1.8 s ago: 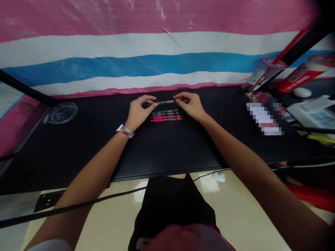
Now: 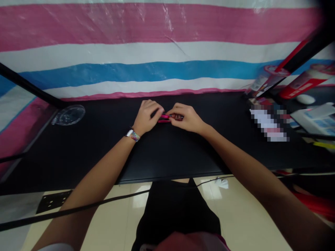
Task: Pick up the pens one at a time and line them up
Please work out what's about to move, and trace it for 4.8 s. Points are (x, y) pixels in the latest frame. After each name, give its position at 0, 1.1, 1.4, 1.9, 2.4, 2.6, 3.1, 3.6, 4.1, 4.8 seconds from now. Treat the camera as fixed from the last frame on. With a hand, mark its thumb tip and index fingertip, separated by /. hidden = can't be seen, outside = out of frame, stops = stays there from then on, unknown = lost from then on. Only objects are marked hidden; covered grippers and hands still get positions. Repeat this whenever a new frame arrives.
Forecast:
pink pen: (169, 116) (169, 105) (169, 104) (170, 103) (170, 100) (171, 99) (169, 102) stops
left hand: (164, 109)/(164, 114) (161, 104)/(161, 109) (162, 104)/(161, 107) (159, 103)/(158, 104) (155, 102)/(154, 100) (155, 101)/(154, 100) (161, 105)/(158, 102) (153, 97)/(157, 95) (159, 103)/(158, 101) (161, 106)/(163, 104)
right hand: (170, 119)/(165, 118) (178, 105)/(178, 103) (179, 104)/(179, 100) (181, 102)/(181, 100) (185, 101)/(185, 97) (188, 99)/(188, 96) (181, 103)/(181, 100) (181, 102)/(182, 99) (181, 104)/(181, 101) (179, 104)/(179, 102)

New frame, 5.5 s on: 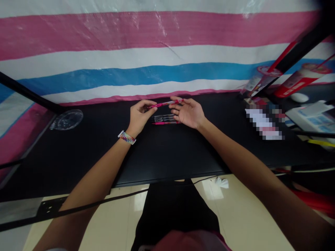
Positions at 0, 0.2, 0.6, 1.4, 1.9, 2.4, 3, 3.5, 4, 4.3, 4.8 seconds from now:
pink pen: (165, 104) (165, 104) (166, 103) (168, 103) (165, 104) (166, 113) stops
pink pen: (167, 123) (167, 123) (167, 123) (167, 123) (167, 123) (167, 123) (167, 123) (168, 123) (165, 124) (165, 129) (168, 116)
left hand: (158, 108)/(156, 105) (159, 108)/(157, 105) (158, 108)/(156, 104) (161, 110)/(159, 106) (159, 107)/(157, 104) (158, 114)/(159, 113) (150, 112)/(157, 109) (155, 111)/(160, 107) (151, 111)/(158, 106) (151, 110)/(157, 106) (166, 115)/(164, 118)
right hand: (182, 99)/(172, 98) (182, 98)/(173, 98) (182, 97)/(173, 97) (185, 93)/(175, 98) (179, 99)/(174, 99) (178, 112)/(173, 111) (177, 111)/(173, 111) (175, 106)/(170, 103) (166, 120)/(165, 122) (164, 131)/(162, 129) (167, 116)/(165, 112)

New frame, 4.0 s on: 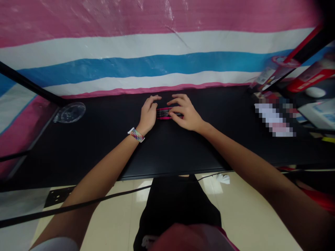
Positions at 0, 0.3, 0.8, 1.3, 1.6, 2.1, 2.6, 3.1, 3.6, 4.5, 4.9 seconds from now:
pink pen: (170, 119) (169, 124) (173, 109) (174, 106) (172, 103) (170, 104) (170, 102) (171, 100) stops
left hand: (155, 105)/(161, 100) (154, 104)/(161, 100) (170, 109)/(168, 112) (169, 107)/(168, 106) (167, 106)/(167, 105) (161, 99)/(160, 112) (164, 101)/(161, 105) (159, 96)/(160, 105) (156, 95)/(154, 107) (159, 98)/(160, 94) (157, 97)/(159, 92)
right hand: (170, 114)/(169, 117) (167, 126)/(166, 124) (171, 110)/(170, 105) (182, 102)/(181, 102) (182, 104)/(181, 98) (178, 102)/(180, 100) (180, 98)/(182, 99) (182, 96)/(183, 96) stops

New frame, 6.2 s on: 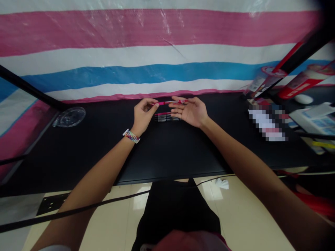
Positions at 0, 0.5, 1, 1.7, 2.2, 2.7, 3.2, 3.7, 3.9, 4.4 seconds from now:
pink pen: (170, 102) (170, 102) (170, 101) (169, 101) (168, 104) (169, 110) stops
left hand: (159, 104)/(158, 103) (161, 105)/(158, 102) (162, 105)/(157, 103) (161, 104)/(157, 103) (159, 108)/(159, 106) (158, 111)/(162, 110) (156, 111)/(162, 111) (155, 107)/(159, 106) (155, 107)/(160, 107) (157, 104)/(160, 101)
right hand: (186, 98)/(174, 100) (186, 97)/(177, 98) (187, 96)/(178, 98) (186, 96)/(176, 94) (178, 104)/(175, 103) (180, 108)/(175, 104) (189, 101)/(185, 97) (184, 108)/(175, 106) (184, 110)/(175, 110) (181, 104)/(174, 99)

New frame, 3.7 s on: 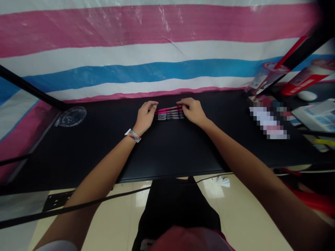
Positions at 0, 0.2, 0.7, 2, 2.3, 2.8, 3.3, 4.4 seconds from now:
left hand: (155, 106)/(159, 105) (156, 106)/(160, 106) (157, 103)/(161, 100) (147, 109)/(146, 102) (147, 110)/(147, 102) (147, 110)/(146, 102) (147, 110)/(146, 102) (159, 103)/(162, 101)
right hand: (184, 107)/(175, 104) (184, 108)/(175, 109) (181, 103)/(174, 98) (189, 104)/(189, 97) (188, 104)/(188, 97) (189, 104)/(189, 96) (189, 104)/(189, 97) (183, 105)/(177, 96)

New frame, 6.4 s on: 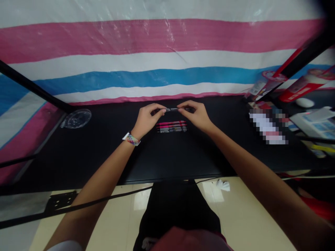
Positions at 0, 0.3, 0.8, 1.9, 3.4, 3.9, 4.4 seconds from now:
left hand: (165, 110)/(167, 110) (162, 109)/(163, 106) (159, 105)/(158, 117) (158, 106)/(156, 109) (162, 110)/(159, 108) (159, 108)/(158, 99) (162, 111)/(161, 110)

